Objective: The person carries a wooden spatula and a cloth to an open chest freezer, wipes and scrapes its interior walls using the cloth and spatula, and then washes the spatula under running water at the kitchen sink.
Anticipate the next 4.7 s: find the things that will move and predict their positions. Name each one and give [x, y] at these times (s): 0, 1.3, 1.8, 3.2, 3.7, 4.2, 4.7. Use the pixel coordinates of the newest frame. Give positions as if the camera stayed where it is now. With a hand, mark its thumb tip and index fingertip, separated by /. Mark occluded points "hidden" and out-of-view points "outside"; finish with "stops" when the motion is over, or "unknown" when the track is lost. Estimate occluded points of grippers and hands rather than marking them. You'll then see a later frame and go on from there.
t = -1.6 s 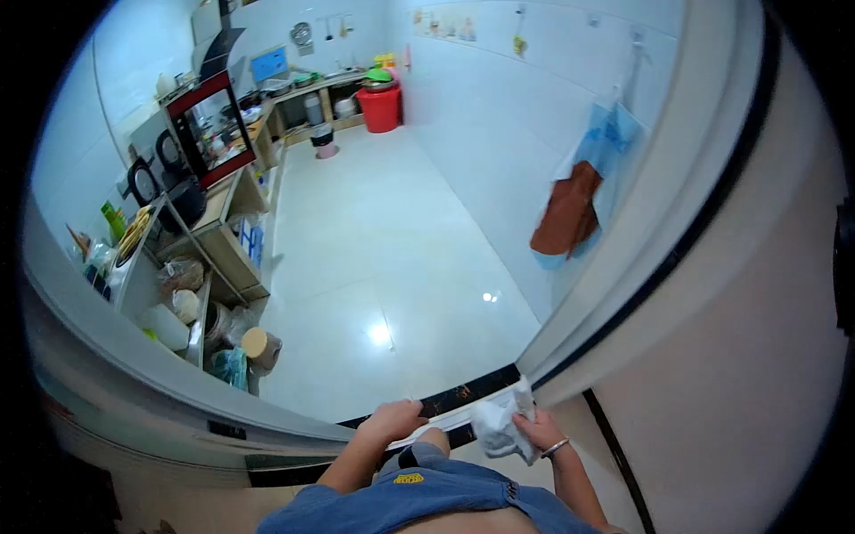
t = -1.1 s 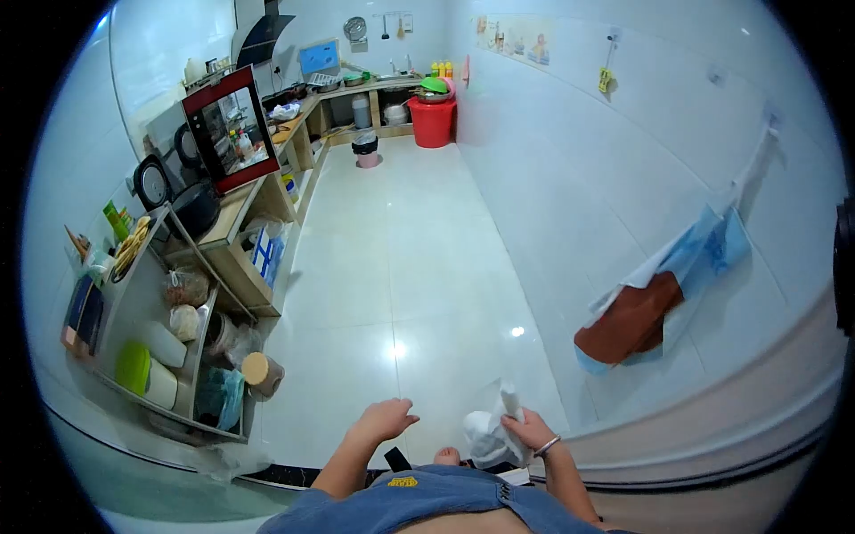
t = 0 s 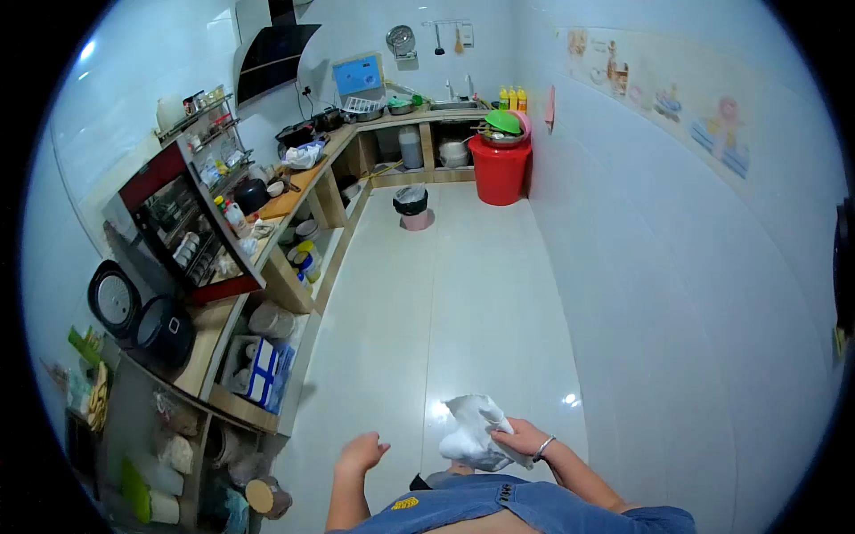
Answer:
white cloth: [476, 433] [440, 163] [471, 132] [481, 121] [477, 123] [484, 126] [499, 148]
wooden spatula: hidden [477, 117] [477, 117] [478, 119] [469, 104] [506, 118] [500, 151]
left hand: [387, 441]/[376, 438] [411, 163]/[407, 164] [443, 134]/[442, 135] [471, 116]/[471, 118] [456, 100]/[456, 102] [484, 112]/[487, 117] [482, 145]/[485, 149]
right hand: [491, 434]/[492, 429] [445, 158]/[446, 164] [467, 132]/[469, 136] [477, 119]/[478, 124] [477, 120]/[478, 125] [487, 124]/[488, 131] [496, 147]/[498, 153]

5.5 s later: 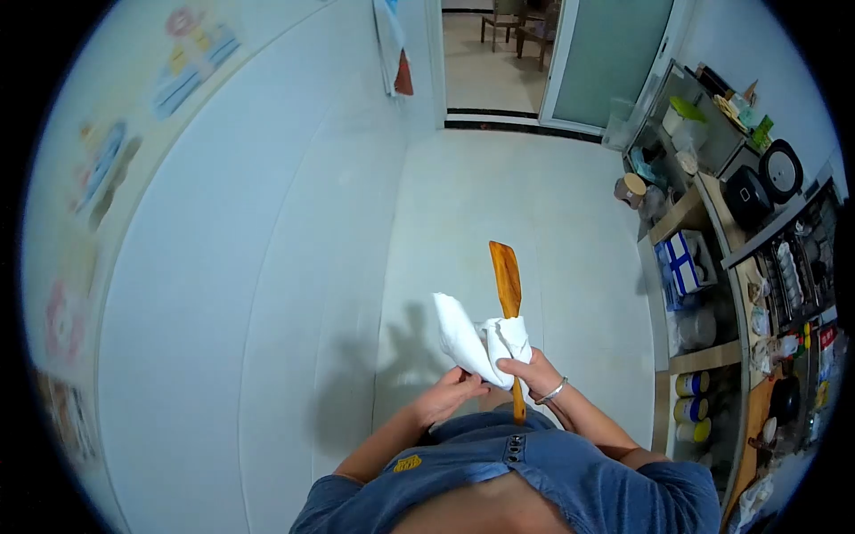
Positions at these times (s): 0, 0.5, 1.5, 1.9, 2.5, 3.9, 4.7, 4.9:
white cloth: [481, 342] [466, 320] [461, 86] [439, 52] [470, 8] [560, 1] [613, 17] [622, 23]
wooden spatula: [512, 320] [492, 220] [507, 13] [477, 3] outside outside [621, 8] [630, 15]
left hand: [475, 373]/[486, 363] [435, 320]/[445, 317] [417, 61]/[416, 60] [407, 32]/[404, 31] outside outside [614, 4]/[615, 5] [628, 11]/[628, 12]
right hand: [499, 363]/[493, 351] [489, 317]/[476, 306] [495, 106]/[492, 106] [471, 70]/[473, 76] [493, 21]/[496, 26] [564, 14]/[563, 17] [619, 32]/[618, 36] [629, 38]/[627, 42]

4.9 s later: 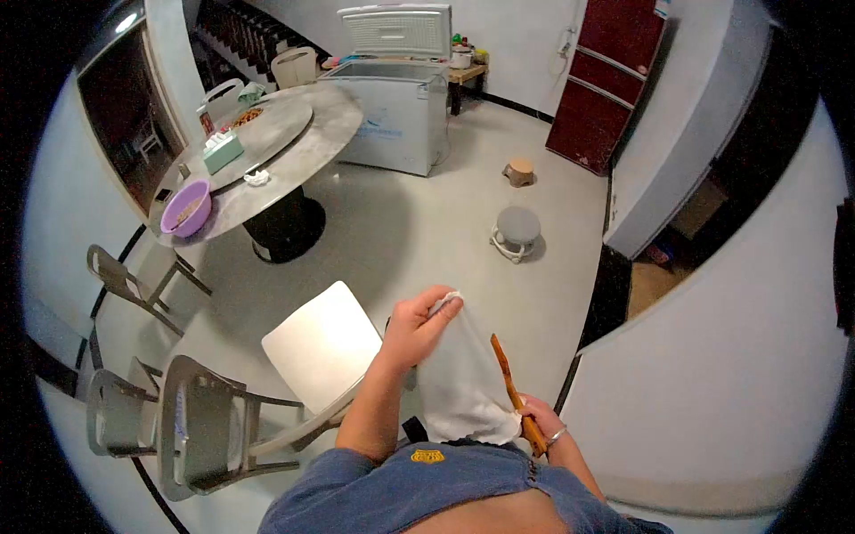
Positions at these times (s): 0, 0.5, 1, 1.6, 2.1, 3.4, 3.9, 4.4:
white cloth: [462, 378] [464, 163] [451, 142] [430, 89] [392, 82] [371, 68] [373, 70] [385, 90]
wooden spatula: [513, 391] [542, 260] [515, 173] [458, 99] [414, 86] [387, 66] [386, 72] [393, 88]
left hand: [457, 304]/[457, 301] [437, 137]/[437, 142] [486, 152]/[486, 148] [421, 90]/[416, 92] [384, 76]/[382, 81] [380, 67]/[378, 69] [377, 65]/[381, 70] [383, 72]/[381, 76]
right hand: [518, 405]/[508, 394] [543, 273]/[540, 259] [487, 168]/[484, 169] [456, 100]/[450, 102] [415, 85]/[414, 84] [388, 63]/[387, 69] [386, 71]/[386, 74] [396, 87]/[393, 87]

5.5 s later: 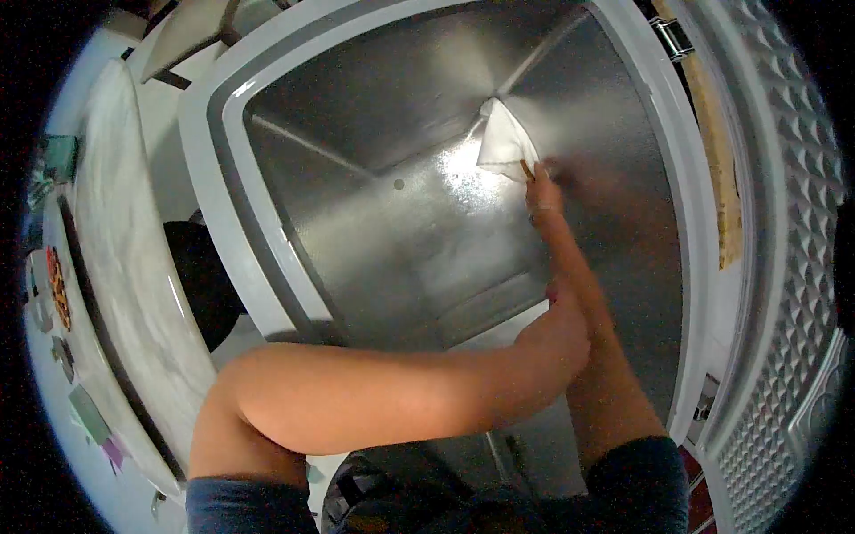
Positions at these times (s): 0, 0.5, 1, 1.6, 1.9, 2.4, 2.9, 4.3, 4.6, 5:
white cloth: [504, 142] [517, 127] [570, 111] [513, 135] [508, 196] [510, 229] [509, 230] [453, 299] [504, 264] [443, 290]
wooden spatula: [525, 168] [539, 170] [580, 189] [536, 178] [524, 221] hidden hidden hidden hidden hidden
left hand: [556, 350]/[567, 326] [549, 359]/[560, 330] [542, 351]/[558, 320] [539, 342]/[542, 314] [534, 365]/[548, 337] [524, 362]/[551, 327] [513, 339]/[529, 305] [506, 359]/[525, 335] [502, 349]/[521, 326] [502, 346]/[520, 320]
right hand: [527, 183]/[535, 172] [538, 187]/[544, 167] [580, 208]/[598, 187] [532, 193]/[543, 171] [524, 224]/[529, 207] [528, 252]/[534, 243] [523, 250]/[525, 239] [464, 313]/[467, 308] [489, 289]/[498, 278] [425, 304]/[429, 297]

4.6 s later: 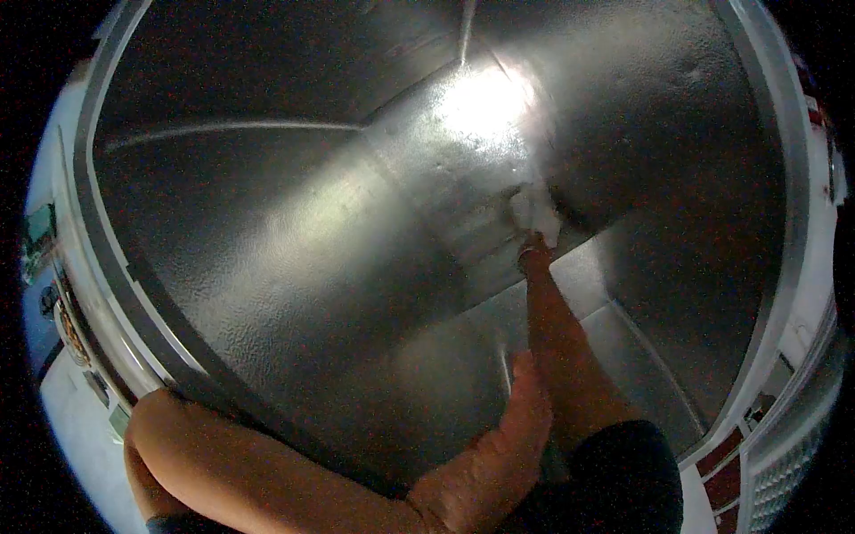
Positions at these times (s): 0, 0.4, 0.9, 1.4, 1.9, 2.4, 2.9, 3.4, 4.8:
white cloth: [536, 212] [462, 254] [411, 181] [377, 151] [389, 162] [341, 194] [327, 203] [341, 144] [397, 14]
left hand: [480, 428]/[523, 381] [480, 421]/[522, 370] [483, 420]/[525, 369] [484, 419]/[523, 369] [493, 415]/[533, 365] [431, 421]/[468, 368] [454, 420]/[491, 370] [454, 419]/[488, 372] [486, 359]/[506, 325]
right hand: [519, 246]/[529, 231] [439, 274]/[446, 263] [406, 228]/[409, 218] [386, 210]/[390, 193] [397, 206]/[401, 195] [391, 293]/[391, 259] [407, 301]/[406, 270] [353, 216]/[354, 194] [537, 104]/[525, 44]

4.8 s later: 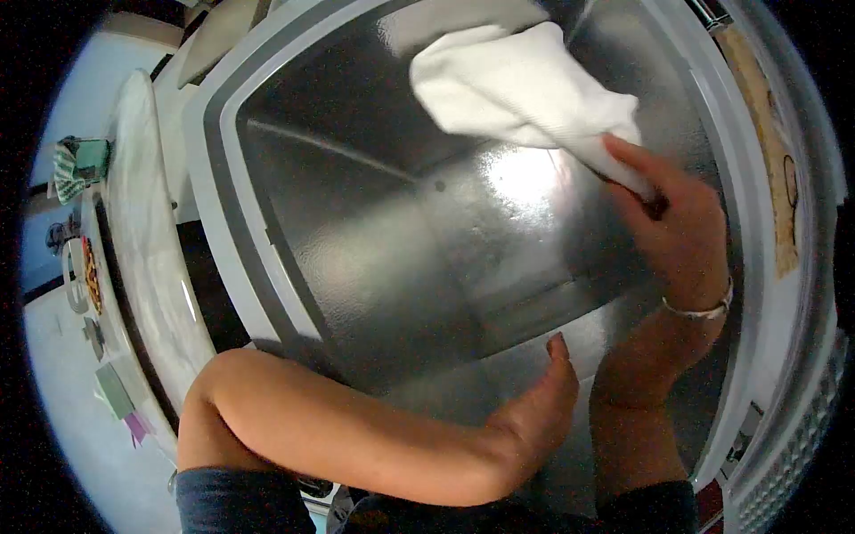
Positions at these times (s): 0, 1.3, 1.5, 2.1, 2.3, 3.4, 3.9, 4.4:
white cloth: [521, 91] [531, 145] [529, 160] [540, 150] [535, 172] [539, 165] [569, 279] [561, 237]
wooden spatula: hidden [543, 168] [537, 182] [559, 187] [546, 196] [553, 196] [563, 231] [570, 261]
left hand: [532, 403]/[551, 375] [529, 423]/[549, 386] [527, 419]/[546, 371] [504, 444]/[535, 385] [502, 440]/[530, 379] [503, 432]/[531, 379] [491, 432]/[520, 382] [504, 428]/[534, 382]
right hand: [614, 187]/[612, 139] [541, 181]/[545, 172] [533, 192]/[544, 181] [557, 204]/[567, 188] [545, 206]/[555, 194] [556, 202]/[566, 193] [582, 288]/[581, 289] [568, 256]/[577, 259]

